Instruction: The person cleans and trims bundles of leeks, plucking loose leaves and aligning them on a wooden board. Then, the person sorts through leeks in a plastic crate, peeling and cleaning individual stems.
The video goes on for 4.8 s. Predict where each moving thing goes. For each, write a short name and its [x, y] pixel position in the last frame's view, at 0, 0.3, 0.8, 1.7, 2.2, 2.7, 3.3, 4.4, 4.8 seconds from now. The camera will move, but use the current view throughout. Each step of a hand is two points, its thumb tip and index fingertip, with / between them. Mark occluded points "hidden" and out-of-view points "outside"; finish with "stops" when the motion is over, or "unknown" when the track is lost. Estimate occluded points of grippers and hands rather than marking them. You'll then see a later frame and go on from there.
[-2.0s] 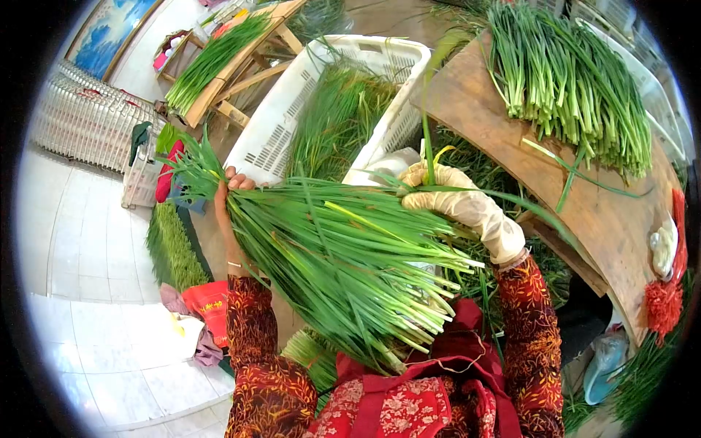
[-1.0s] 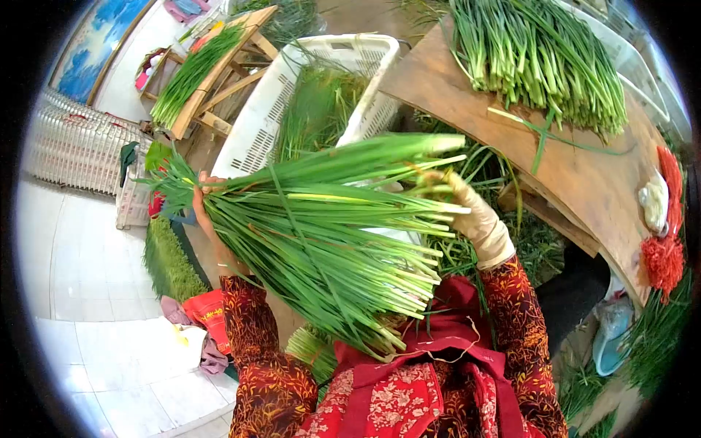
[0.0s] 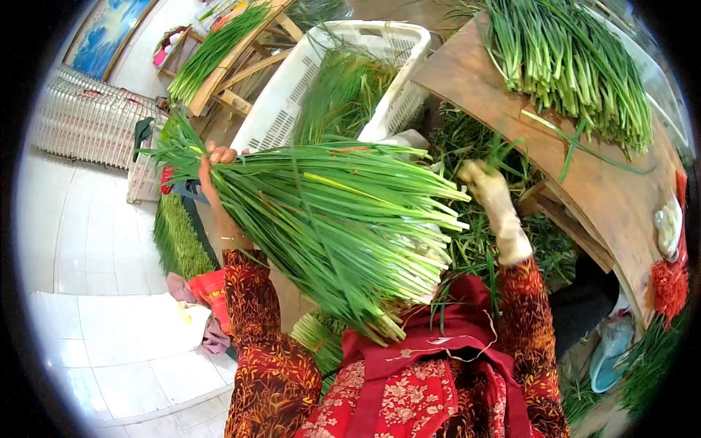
bundle of green leeks: [323, 217] [321, 214] [332, 211] [332, 206] [336, 211] [329, 202] [339, 208] [336, 200] [335, 195]
left hand: [203, 157]/[209, 153] [207, 151]/[216, 146] [214, 149]/[224, 142] [226, 135]/[233, 136] [225, 157]/[237, 156] [204, 142]/[215, 144] [215, 173]/[234, 164] [219, 170]/[236, 164] [218, 167]/[234, 164]
right hand: [473, 170]/[465, 179] [488, 195]/[478, 199] [460, 198]/[461, 183] [407, 177]/[413, 161] [522, 225]/[519, 226] [464, 158]/[452, 159] [486, 152]/[427, 174] [446, 257]/[423, 237] [452, 217]/[438, 225]

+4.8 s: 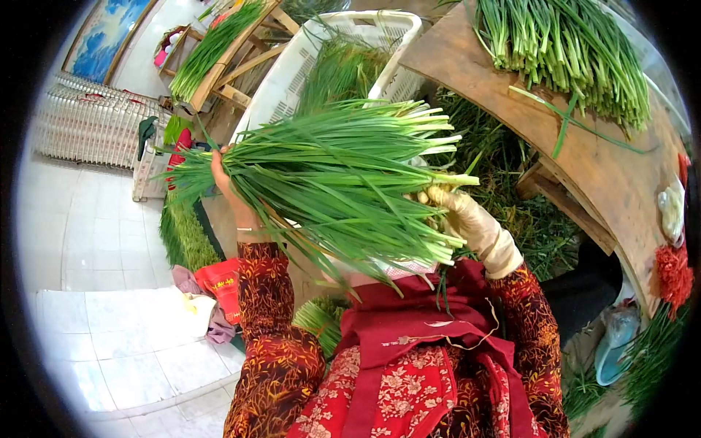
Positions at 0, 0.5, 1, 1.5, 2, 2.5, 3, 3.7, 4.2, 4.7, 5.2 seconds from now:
bundle of green leeks: [329, 177] [329, 178] [328, 170] [339, 165] [344, 168] [344, 169] [343, 186] [336, 181] [331, 177] [338, 188] [337, 181]
left hand: [216, 155]/[231, 151] [220, 161]/[236, 157] [223, 161]/[238, 157] [227, 166]/[242, 161] [237, 165]/[251, 158] [237, 169]/[255, 156] [241, 180]/[256, 167] [234, 176]/[249, 162] [229, 165]/[241, 162] [235, 173]/[250, 163] [234, 171]/[251, 163]
right hand: [439, 191]/[425, 200] [537, 203]/[520, 201] [482, 191]/[472, 190] [442, 172]/[425, 171] [451, 194]/[431, 199] [420, 199]/[414, 187] [524, 220]/[512, 232] [474, 215]/[464, 213] [413, 197]/[416, 190] [516, 200]/[510, 204] [435, 191]/[429, 199]

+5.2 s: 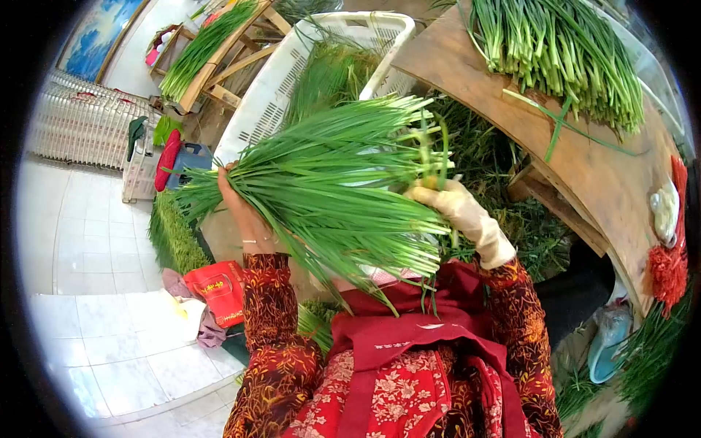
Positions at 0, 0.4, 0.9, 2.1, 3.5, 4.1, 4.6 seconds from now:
bundle of green leeks: [326, 184] [326, 182] [327, 186] [326, 173] [328, 174] [336, 167] [330, 174]
right hand: [427, 196]/[421, 203] [500, 195]/[492, 190] [426, 160]/[436, 158] [482, 183]/[471, 185] [470, 210]/[478, 206] [443, 227]/[438, 200] [538, 220]/[532, 228]

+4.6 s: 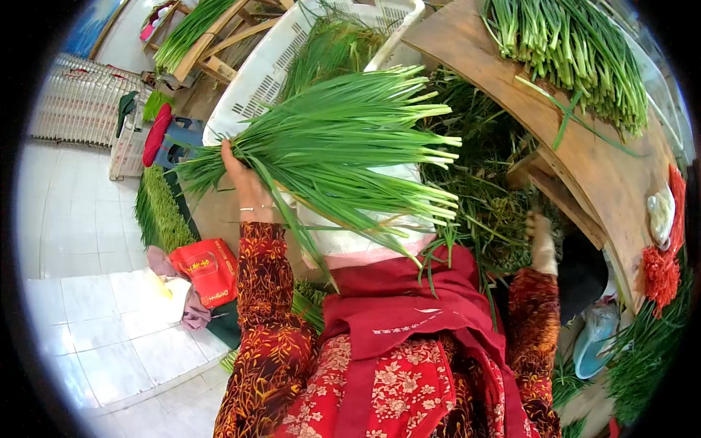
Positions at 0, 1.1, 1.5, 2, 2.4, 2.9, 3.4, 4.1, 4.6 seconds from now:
bundle of green leeks: [334, 145] [338, 150] [321, 142] [279, 55] outside hidden hidden outside hidden
left hand: [227, 144]/[246, 130] [226, 141]/[251, 125] [218, 111]/[233, 103] outside unknown
right hand: [539, 209]/[532, 215] [425, 252]/[430, 231] [403, 219]/[415, 215] [528, 221]/[519, 210] [550, 169]/[579, 114] [473, 223]/[478, 215] [472, 75]/[487, 42] [628, 118]/[586, 117] [530, 251]/[531, 233]

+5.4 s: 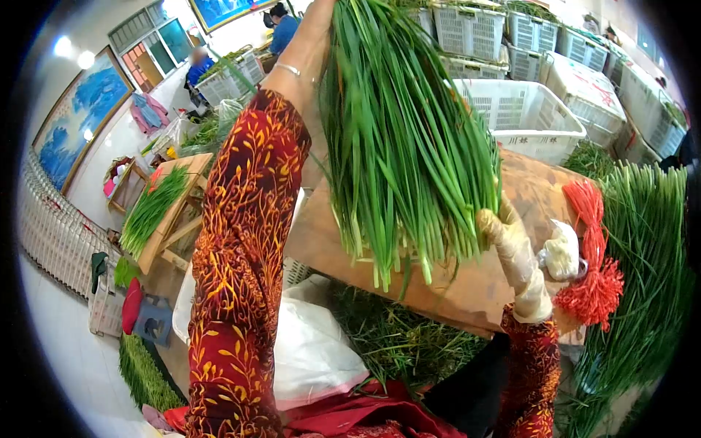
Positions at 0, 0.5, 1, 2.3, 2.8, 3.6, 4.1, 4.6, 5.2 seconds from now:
bundle of green leeks: [403, 137] [411, 173] [404, 168] stops
left hand: outside [394, 90]/[377, 91] [322, 168]/[315, 158] [360, 147]/[350, 118] unknown
right hand: [482, 212]/[479, 178] [457, 176]/[476, 160] [491, 188]/[499, 173] [452, 190]/[446, 162] [459, 274]/[454, 274] [455, 305]/[460, 300] [420, 378]/[413, 375] [391, 223]/[401, 218] [384, 279]/[370, 275]

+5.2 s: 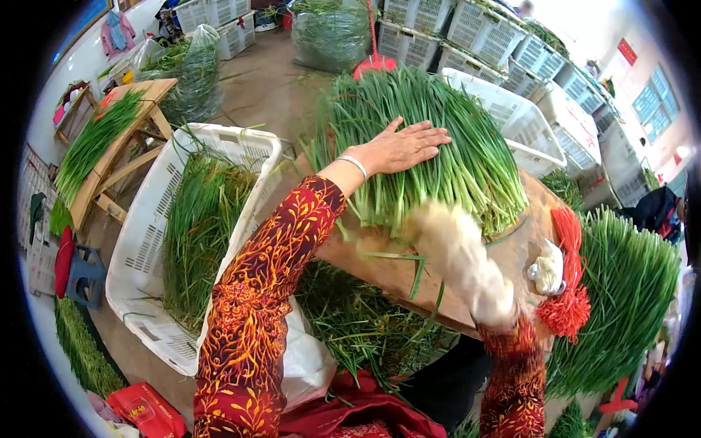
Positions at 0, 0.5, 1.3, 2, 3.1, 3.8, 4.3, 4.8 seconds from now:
single thin leek stalk: [422, 258] [422, 258] [422, 258] [422, 258] [422, 258] [422, 258] [430, 340] hidden
left hand: [432, 149]/[443, 133] [365, 115]/[369, 77] [339, 177]/[336, 159] [384, 173]/[368, 147] [482, 162]/[484, 141] [413, 259]/[413, 240] [369, 389]/[371, 380] [478, 223]/[497, 209]
right hand: [411, 278]/[394, 271] [401, 335]/[409, 332] [346, 362]/[346, 355] [370, 355]/[364, 347] [373, 402]/[373, 399] [473, 296]/[479, 279] [389, 391]/[393, 386] [444, 254]/[434, 261]

